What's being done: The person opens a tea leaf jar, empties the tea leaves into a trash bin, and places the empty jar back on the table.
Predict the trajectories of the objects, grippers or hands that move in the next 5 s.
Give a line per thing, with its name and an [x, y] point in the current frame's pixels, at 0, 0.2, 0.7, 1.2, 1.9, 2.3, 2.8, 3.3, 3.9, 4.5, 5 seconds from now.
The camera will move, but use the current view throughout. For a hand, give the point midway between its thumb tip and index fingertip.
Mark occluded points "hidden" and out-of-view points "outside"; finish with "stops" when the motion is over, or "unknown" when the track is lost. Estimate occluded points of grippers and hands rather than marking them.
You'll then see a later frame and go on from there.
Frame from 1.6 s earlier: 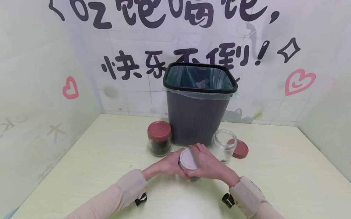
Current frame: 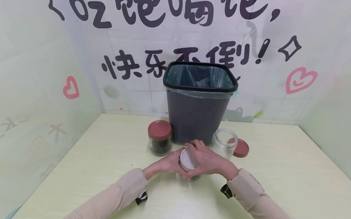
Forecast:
short glass jar: [191, 169] [191, 169] [191, 168] [191, 164] [192, 164] [192, 164] [192, 164] [191, 164] [186, 157] [166, 127] [145, 92]
beige jar lid: [190, 159] [190, 159] [193, 154] [214, 163] [216, 171] [217, 167] stops
left hand: [186, 163] [186, 165] [187, 164] [186, 165] [186, 165] [185, 165] [186, 165] [185, 166] [181, 157] [164, 126] [141, 91]
right hand: [180, 161] [181, 161] [186, 154] [204, 164] [209, 174] [210, 169] [210, 168] [211, 171] [220, 153] [235, 94] [227, 84]

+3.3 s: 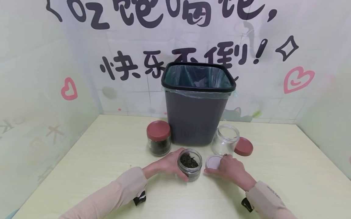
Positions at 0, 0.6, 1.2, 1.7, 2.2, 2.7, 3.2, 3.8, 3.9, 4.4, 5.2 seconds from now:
short glass jar: [190, 164] [185, 157] [165, 127] [144, 92] [149, 66] [166, 56] [176, 57] [179, 57] [179, 56] [180, 52] [185, 52]
left hand: [184, 166] [180, 157] [163, 126] [140, 92] [145, 67] [160, 58] [170, 55] [172, 55] [172, 54] [178, 49] [185, 54]
right hand: [210, 170] [219, 153] [233, 94] [225, 84] [218, 77] [215, 84] [218, 82] stops

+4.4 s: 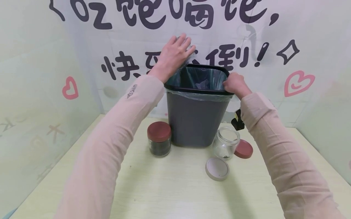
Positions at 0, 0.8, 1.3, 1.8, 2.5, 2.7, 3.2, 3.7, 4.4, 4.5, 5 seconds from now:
short glass jar: [183, 54] [188, 54] [189, 56] [189, 64] [187, 60] [185, 60] [177, 56] [155, 59] [147, 106] [151, 113] [179, 138]
left hand: [180, 51] [188, 56] [187, 57] [186, 64] [185, 60] [182, 56] [171, 58] [151, 60] [143, 105] [147, 111] [175, 138]

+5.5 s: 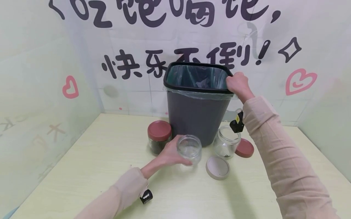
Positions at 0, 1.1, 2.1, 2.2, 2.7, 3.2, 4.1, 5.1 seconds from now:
short glass jar: [189, 150] [200, 155] [208, 152] [209, 152] [214, 151] stops
left hand: [184, 151] [192, 154] [199, 154] [200, 155] [204, 154] [204, 154] [186, 148] [146, 140]
right hand: [227, 79] [228, 79] [228, 79] [228, 79] [228, 78] [228, 73] [218, 116] [168, 139]

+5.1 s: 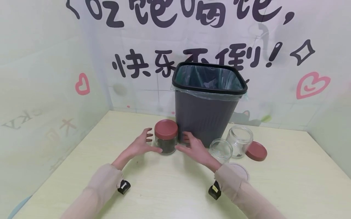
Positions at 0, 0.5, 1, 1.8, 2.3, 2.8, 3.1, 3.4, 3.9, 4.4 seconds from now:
tall glass jar of tea leaves: [166, 144] [166, 144] [173, 152] [189, 164] [191, 166] stops
red jar lid: [166, 129] [166, 129] [173, 137] [190, 148] [193, 150] [195, 151] stops
left hand: [152, 138] [160, 136] [167, 144] [186, 154] [190, 156] stops
right hand: [175, 139] [169, 138] [174, 142] [185, 147] [186, 148] stops

